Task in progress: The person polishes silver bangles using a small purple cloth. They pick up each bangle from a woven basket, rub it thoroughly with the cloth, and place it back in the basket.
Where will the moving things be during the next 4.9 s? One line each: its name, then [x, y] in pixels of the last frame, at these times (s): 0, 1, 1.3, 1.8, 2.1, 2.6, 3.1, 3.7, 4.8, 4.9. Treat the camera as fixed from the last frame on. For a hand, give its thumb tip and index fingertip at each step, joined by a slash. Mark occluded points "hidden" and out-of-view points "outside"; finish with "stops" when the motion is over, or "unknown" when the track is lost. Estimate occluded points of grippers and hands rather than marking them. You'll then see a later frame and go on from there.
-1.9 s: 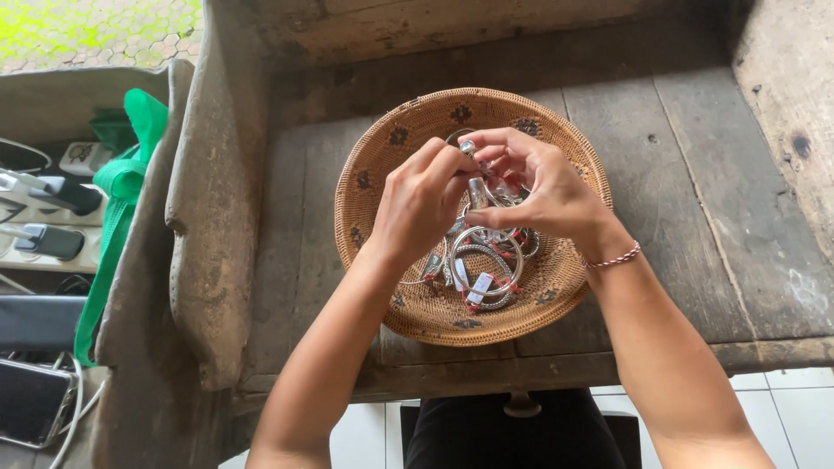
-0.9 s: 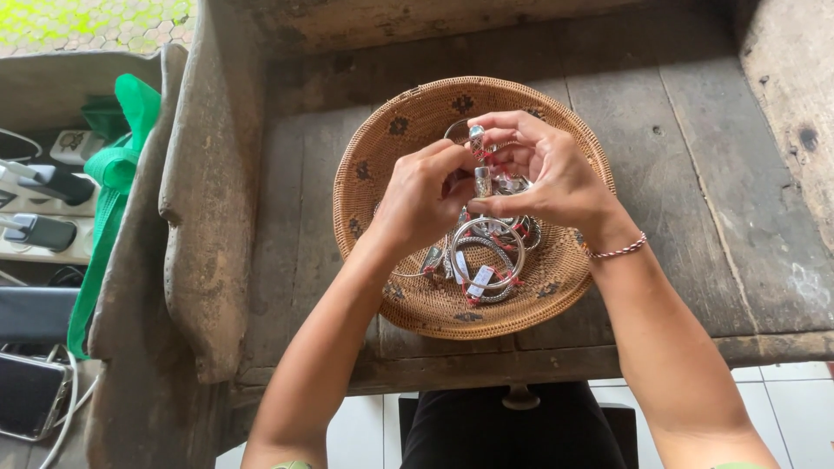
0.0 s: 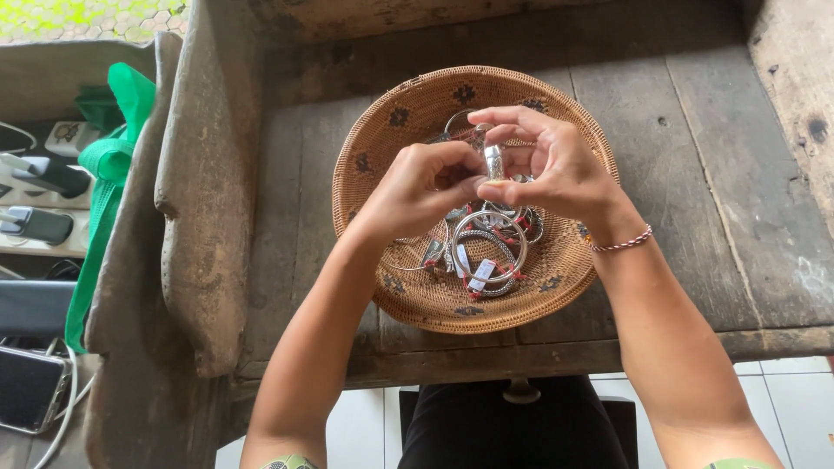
wide engraved silver bangle: [491, 155] [485, 160] [497, 139] [500, 134] [481, 171] [466, 178] [465, 182] [470, 158] [488, 123] [490, 123]
small purple cloth: [450, 175] [464, 148] [478, 153] [482, 151] [478, 149] [465, 141] [459, 141] [461, 126] [455, 135] [457, 134]
left hand: [482, 184]/[484, 181] [479, 145]/[480, 139] [483, 152]/[483, 143] [483, 150]/[476, 149] [486, 147]/[483, 142] [466, 132]/[461, 128] [453, 125]/[451, 126] [461, 119]/[457, 125] [467, 140]/[457, 127] [464, 137]/[456, 126]
right hand: [486, 197]/[478, 122] [459, 206]/[466, 124] [465, 187]/[483, 101] [476, 182]/[488, 99] [456, 212]/[455, 121] [455, 221]/[455, 128] [453, 225]/[448, 114] [458, 222]/[463, 101] [465, 214]/[485, 68] [466, 209]/[484, 66]

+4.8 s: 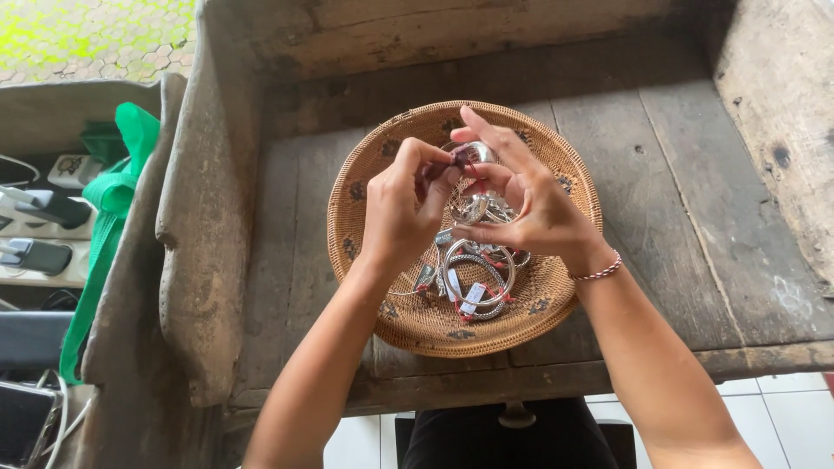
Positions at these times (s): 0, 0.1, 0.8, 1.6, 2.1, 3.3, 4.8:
wide engraved silver bangle: [474, 156] [476, 156] [466, 187] [463, 190] [474, 166] [463, 181] [476, 176]
small purple cloth: [444, 167] [446, 166] [441, 197] [438, 201] [469, 187] [451, 173] [477, 186]
left hand: [456, 171]/[446, 159] [453, 168]/[445, 159] [457, 208]/[464, 201] [457, 212]/[461, 199] [472, 189]/[472, 182] [455, 168]/[455, 162] [475, 172]/[483, 180]
right hand: [456, 241]/[470, 108] [456, 236]/[469, 106] [459, 240]/[454, 137] [456, 234]/[449, 143] [464, 209]/[467, 134] [446, 223]/[458, 134] [457, 220]/[465, 143]

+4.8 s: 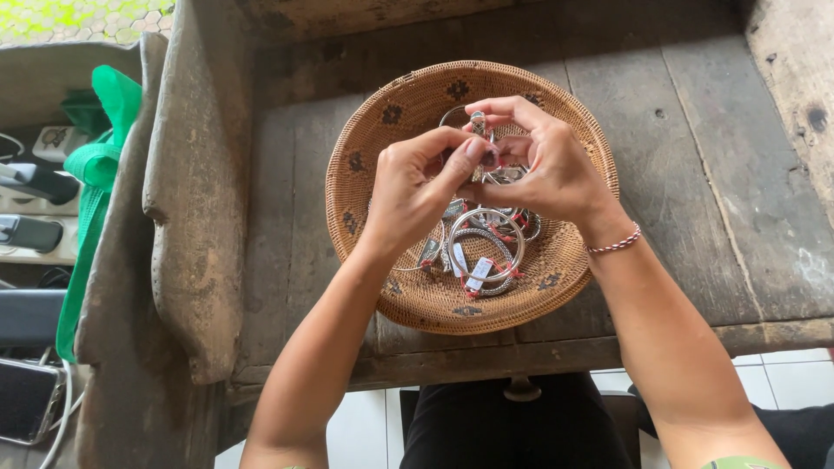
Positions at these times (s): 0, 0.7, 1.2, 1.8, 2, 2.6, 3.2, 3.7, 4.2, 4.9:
wide engraved silver bangle: [480, 146] [479, 147] [478, 145] [474, 148] [468, 160] [475, 150] [469, 167] [473, 176] [484, 175] [491, 171]
small purple cloth: [481, 156] [486, 159] [483, 157] [479, 158] [459, 157] [479, 155] [461, 136] [468, 130] [470, 138] [472, 139]
left hand: [480, 141]/[488, 150] [482, 150]/[490, 147] [483, 149]/[493, 140] [482, 160]/[478, 162] [480, 154]/[473, 173] [475, 146]/[480, 153] [456, 132]/[460, 149] [463, 129]/[466, 109] [477, 142]/[472, 130] [475, 143]/[473, 133]
right hand: [459, 194]/[468, 109] [461, 200]/[468, 108] [461, 198]/[468, 102] [461, 202]/[463, 107] [455, 211]/[456, 118] [460, 201]/[464, 111] [458, 213]/[453, 119] [467, 218]/[453, 129] [468, 214]/[451, 155] [475, 202]/[450, 170]

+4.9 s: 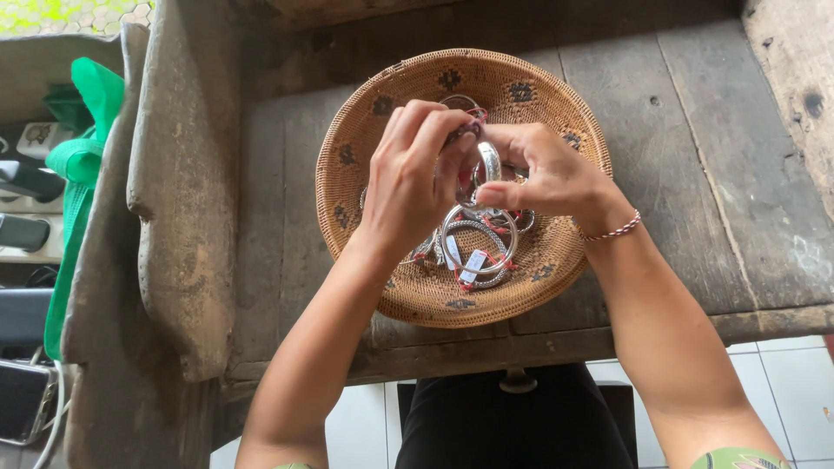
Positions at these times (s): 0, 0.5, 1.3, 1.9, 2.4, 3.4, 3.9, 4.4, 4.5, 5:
wide engraved silver bangle: [486, 163] [491, 159] [487, 160] [488, 163] [489, 158] [495, 168] [492, 183] [492, 188] stops
small purple cloth: [467, 130] [467, 129] [458, 141] [458, 144] [459, 143] [457, 158] [456, 167] [454, 171] [458, 168] [463, 167]
left hand: [470, 134]/[467, 124] [474, 134]/[471, 120] [468, 142]/[456, 137] [470, 145]/[456, 141] [471, 147]/[457, 141] [474, 161]/[445, 166] [469, 169]/[443, 175] [466, 171]/[440, 178] [469, 170]/[450, 174] [472, 173]/[464, 166]
right hand: [470, 195]/[445, 162] [483, 192]/[463, 181] [492, 185]/[473, 186] [485, 191]/[470, 192] [492, 183]/[488, 191] [499, 182]/[505, 197] [495, 201]/[504, 201] [496, 208]/[497, 204] [496, 208]/[493, 204] [494, 217]/[497, 202]

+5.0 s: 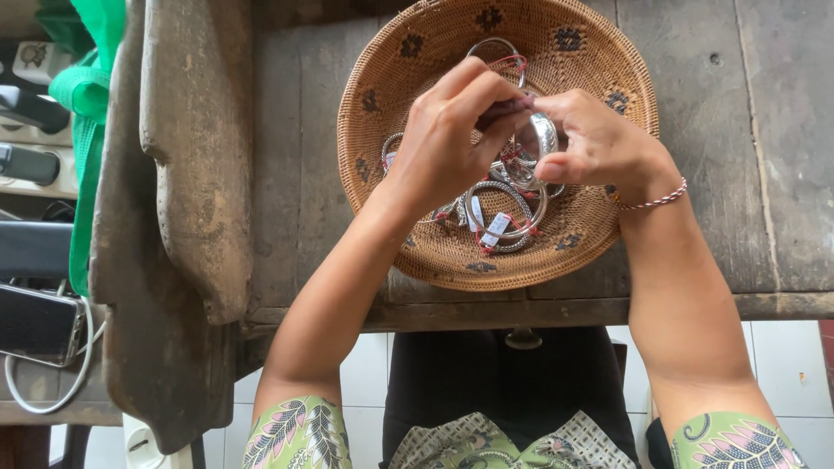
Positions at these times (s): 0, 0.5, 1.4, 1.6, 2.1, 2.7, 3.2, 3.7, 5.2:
wide engraved silver bangle: [541, 137] [534, 139] [534, 147] [526, 155] [508, 173] [510, 168] [511, 164] [517, 156] [537, 143]
small purple cloth: [513, 107] [510, 107] [504, 117] [502, 122] [495, 132] [502, 130] [503, 126] [499, 121] [488, 99]
left hand: [523, 115]/[515, 106] [520, 113]/[519, 106] [514, 118]/[501, 118] [503, 121]/[496, 122] [491, 124]/[472, 131] [498, 126]/[488, 126] [505, 124]/[493, 122] [502, 119]/[493, 119] [518, 110]/[489, 110]
right hand: [543, 170]/[540, 151] [533, 176]/[503, 138] [533, 186]/[492, 142] [521, 198]/[488, 143] [491, 225]/[506, 155] [492, 216]/[487, 141] [494, 211]/[499, 143] [503, 201]/[499, 137] [544, 185]/[501, 134]

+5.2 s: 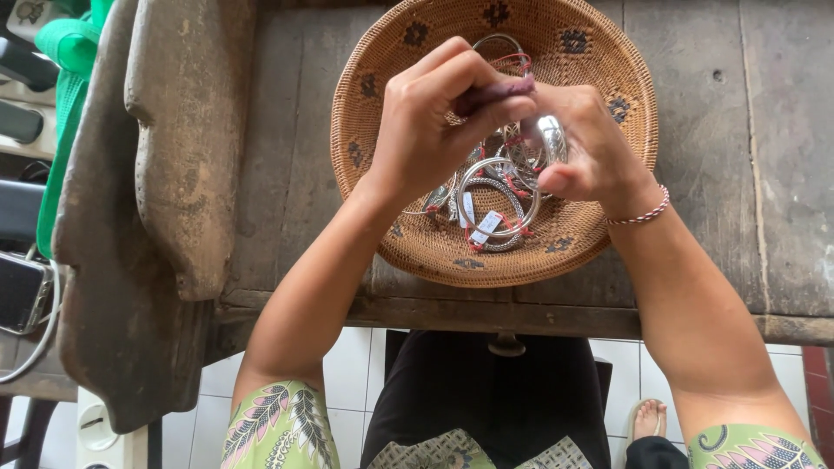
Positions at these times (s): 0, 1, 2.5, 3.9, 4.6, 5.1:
wide engraved silver bangle: [547, 141] [543, 142] [508, 144] [511, 120] [517, 117] [510, 126]
small purple cloth: [503, 91] [502, 107] [524, 118] [525, 131] [526, 141] [528, 132]
left hand: [532, 103]/[503, 102] [524, 93]/[486, 108] [524, 110]/[504, 116] [533, 133]/[526, 124] [528, 141]/[539, 126] [520, 120]/[552, 91]
right hand: [551, 180]/[511, 132] [539, 186]/[490, 121] [475, 169]/[526, 112] [475, 170]/[519, 106] [499, 172]/[524, 107] [477, 166]/[522, 104]

